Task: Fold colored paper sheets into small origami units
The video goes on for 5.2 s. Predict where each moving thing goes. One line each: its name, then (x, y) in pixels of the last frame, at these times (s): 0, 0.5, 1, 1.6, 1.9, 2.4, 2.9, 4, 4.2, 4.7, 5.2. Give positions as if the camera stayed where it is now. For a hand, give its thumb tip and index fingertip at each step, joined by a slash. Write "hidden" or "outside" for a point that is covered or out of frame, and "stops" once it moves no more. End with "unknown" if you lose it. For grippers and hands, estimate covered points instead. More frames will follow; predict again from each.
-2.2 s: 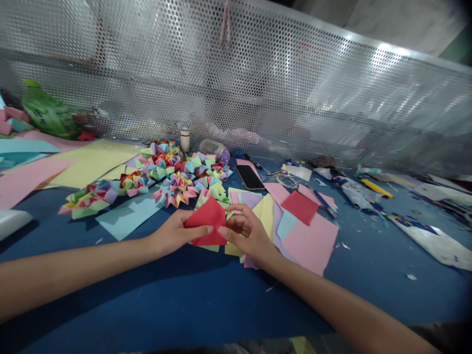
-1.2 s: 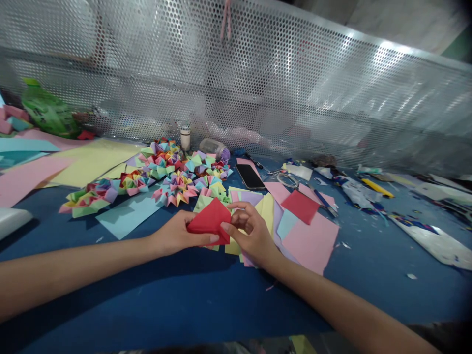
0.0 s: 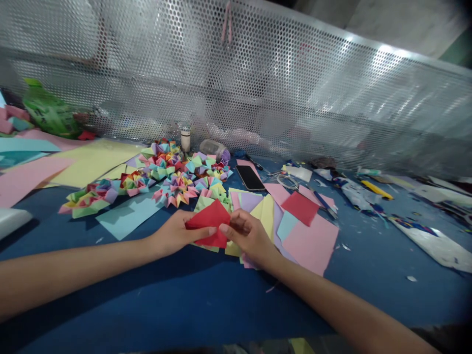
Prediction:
red folded origami paper: (212, 222) (215, 234) (216, 236) (214, 243) (212, 239) (213, 237) (213, 236) (213, 245) (213, 247) (216, 236) (211, 219)
left hand: (217, 231)/(214, 236) (218, 239)/(213, 244) (219, 244)/(211, 249) (213, 244)/(214, 247) (217, 242)/(212, 248) (219, 242)/(217, 243) (219, 239)/(218, 241) (217, 246)/(208, 250) (217, 248)/(201, 255) (220, 241)/(221, 241) (217, 225)/(215, 226)
right hand: (219, 228)/(226, 228) (221, 226)/(224, 216) (224, 224)/(224, 218) (227, 235)/(211, 237) (218, 229)/(218, 221) (219, 226)/(221, 219) (219, 229)/(222, 219) (217, 231)/(217, 231) (215, 232)/(219, 239) (221, 223)/(223, 226) (222, 223)/(222, 214)

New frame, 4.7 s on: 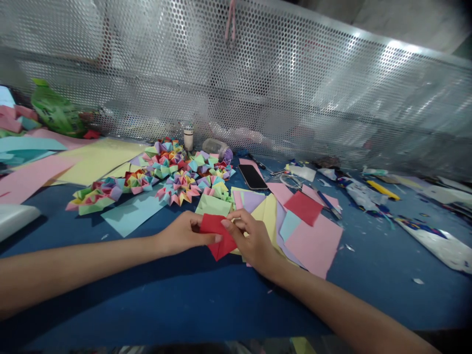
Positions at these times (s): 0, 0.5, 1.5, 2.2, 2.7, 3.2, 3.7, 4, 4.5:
red folded origami paper: (218, 234) (214, 217) (212, 218) (210, 216) (216, 229) (211, 216) (216, 211) (221, 207) (229, 207)
left hand: (222, 239)/(223, 239) (219, 223)/(218, 224) (219, 225)/(217, 229) (220, 223)/(213, 231) (222, 239)/(216, 244) (218, 221)/(214, 231) (221, 234)/(220, 228) (221, 227)/(223, 217) (219, 223)/(219, 208)
right hand: (224, 221)/(226, 224) (225, 221)/(225, 212) (218, 232)/(221, 216) (220, 229)/(221, 214) (226, 221)/(224, 216) (222, 229)/(226, 211) (221, 230)/(227, 211) (225, 224)/(230, 209) (226, 222)/(232, 206)

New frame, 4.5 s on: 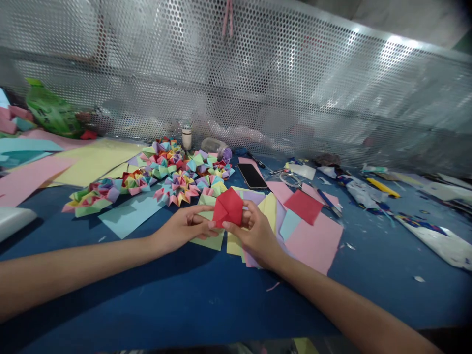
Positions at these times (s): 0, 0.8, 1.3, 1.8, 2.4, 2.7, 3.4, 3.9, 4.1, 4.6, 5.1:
red folded origami paper: (228, 207) (218, 207) (209, 221) (215, 238) (216, 245) (217, 244) (215, 245) (212, 242) stops
left hand: (218, 224)/(217, 209) (219, 228)/(219, 222) (218, 230)/(215, 233) (220, 246)/(206, 250) (216, 250)/(199, 253) (215, 248)/(199, 252) (221, 251)/(198, 254) (219, 247)/(215, 249) (219, 247)/(211, 251) (220, 248)/(208, 252) (221, 242)/(217, 245)
right hand: (224, 223)/(231, 207) (228, 221)/(231, 205) (223, 232)/(222, 215) (214, 231)/(214, 226) (203, 242)/(208, 239) (208, 234)/(209, 236) (220, 219)/(218, 220) (223, 231)/(217, 234) (222, 229)/(221, 236) (216, 233)/(231, 224) (218, 229)/(230, 223)

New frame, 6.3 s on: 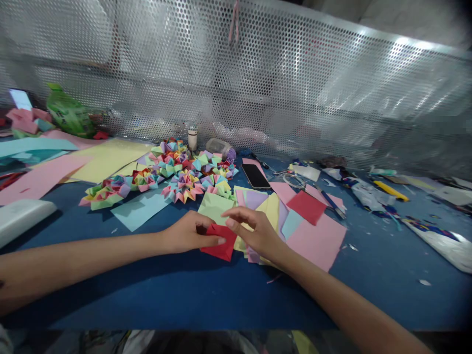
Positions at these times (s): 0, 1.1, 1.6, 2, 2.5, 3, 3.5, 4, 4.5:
red folded origami paper: (220, 241) (221, 237) (224, 233) (225, 234) (228, 211) (221, 217) (222, 219) (223, 217) (219, 239)
left hand: (225, 240)/(213, 245) (225, 239)/(222, 241) (226, 234)/(222, 238) (225, 226)/(221, 229) (217, 212)/(215, 208) (219, 209)/(216, 211) (219, 213)/(209, 208) (219, 215)/(213, 204) (218, 226)/(219, 213)
right hand: (226, 221)/(223, 219) (224, 219)/(223, 220) (231, 214)/(231, 220) (230, 216)/(231, 219) (248, 198)/(247, 205) (225, 226)/(227, 204) (240, 209)/(241, 197) (231, 214)/(241, 196) (227, 220)/(227, 206)

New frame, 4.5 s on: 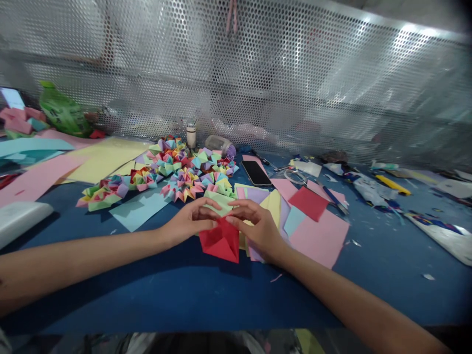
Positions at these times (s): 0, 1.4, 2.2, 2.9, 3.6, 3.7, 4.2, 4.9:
left hand: (219, 225)/(220, 212) (223, 217)/(221, 223) (222, 221)/(225, 225) (222, 218)/(220, 224) (222, 219)/(222, 224) (222, 222)/(222, 224) (222, 221)/(220, 223) (222, 218)/(218, 214)
right hand: (229, 219)/(228, 205) (230, 218)/(225, 217) (226, 221)/(228, 214) (227, 220)/(230, 212) (226, 220)/(230, 211) (227, 220)/(230, 212) (225, 217)/(227, 220) (223, 221)/(226, 215)

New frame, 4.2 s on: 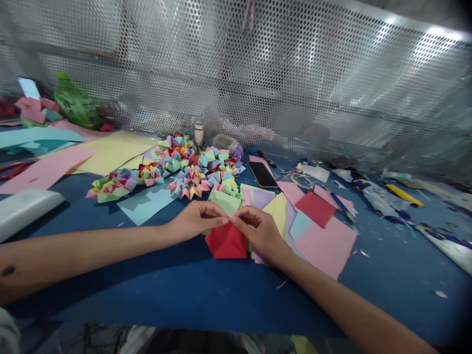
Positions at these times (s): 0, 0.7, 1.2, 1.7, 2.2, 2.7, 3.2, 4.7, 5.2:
red folded origami paper: (227, 240) (228, 232) (224, 222) (230, 233) (231, 242) (230, 244) (231, 244) (234, 230) (233, 232)
left hand: (229, 221)/(227, 223) (229, 219)/(225, 214) (226, 211)/(221, 210) (229, 227)/(214, 216) (227, 221)/(224, 217) (229, 218)/(228, 222) (228, 216)/(224, 223) (227, 219)/(226, 212) (228, 218)/(227, 213)
right hand: (232, 218)/(234, 220) (230, 222)/(233, 216) (231, 222)/(238, 201) (235, 214)/(238, 203) (233, 219)/(230, 211) (236, 221)/(230, 220) (233, 221)/(237, 216) (240, 211)/(240, 212) (236, 216)/(240, 209)

